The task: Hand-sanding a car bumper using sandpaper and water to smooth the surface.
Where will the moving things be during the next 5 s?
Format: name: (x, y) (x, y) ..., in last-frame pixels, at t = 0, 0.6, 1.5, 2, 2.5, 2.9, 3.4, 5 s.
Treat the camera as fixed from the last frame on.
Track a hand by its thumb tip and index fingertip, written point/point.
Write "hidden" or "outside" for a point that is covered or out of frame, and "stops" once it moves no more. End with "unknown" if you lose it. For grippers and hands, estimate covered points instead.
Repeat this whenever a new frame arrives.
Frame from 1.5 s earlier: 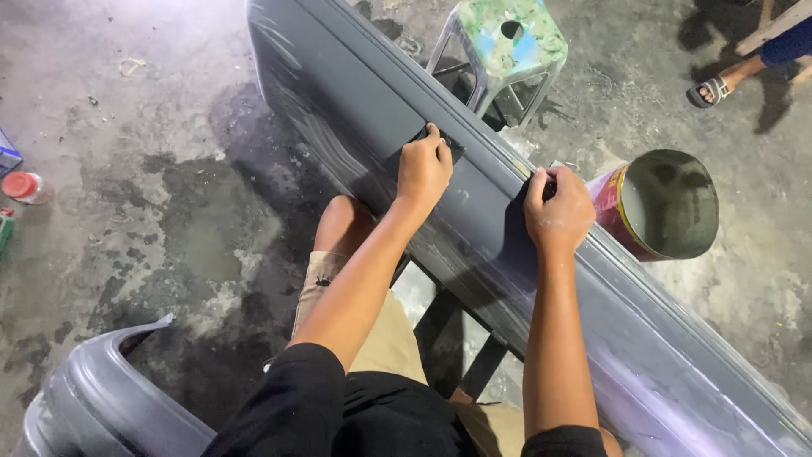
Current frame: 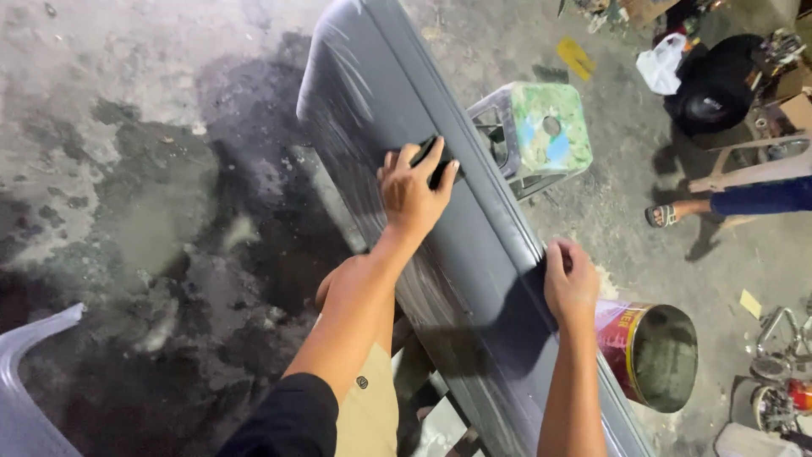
dark sandpaper piece: (433, 159) (438, 154) (392, 86) (368, 28) (370, 47) (368, 61) (348, 11) (347, 17)
left hand: (452, 166)/(442, 144) (450, 167)/(445, 139) (414, 93)/(405, 63) (381, 30)/(371, 5) (380, 44)/(373, 16) (378, 50)/(372, 23) (358, 14)/outside (362, 6)/outside
right hand: (553, 246)/(553, 243) (494, 79)/(467, 102) (487, 68)/(462, 104) (492, 70)/(460, 109) (481, 71)/(459, 111) (476, 71)/(459, 111) (479, 73)/(459, 113) (489, 69)/(462, 114)

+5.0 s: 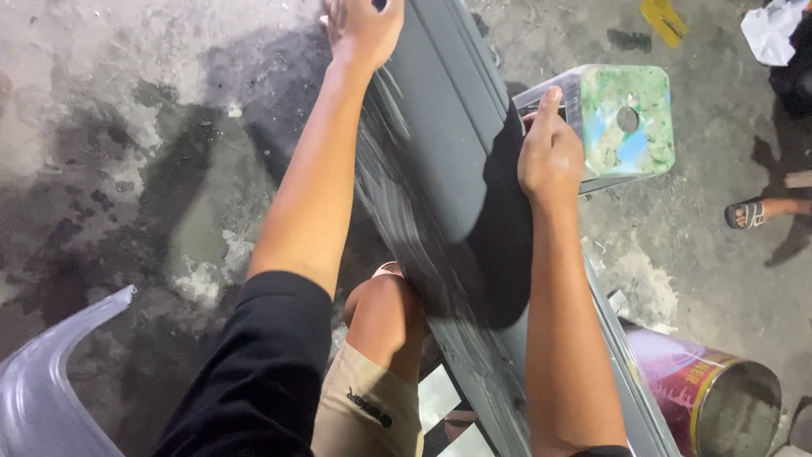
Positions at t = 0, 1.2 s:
dark sandpaper piece: (378, 5) (508, 249)
left hand: outside (531, 296)/(531, 239)
right hand: (557, 91)/(513, 137) (660, 272)/(598, 238)

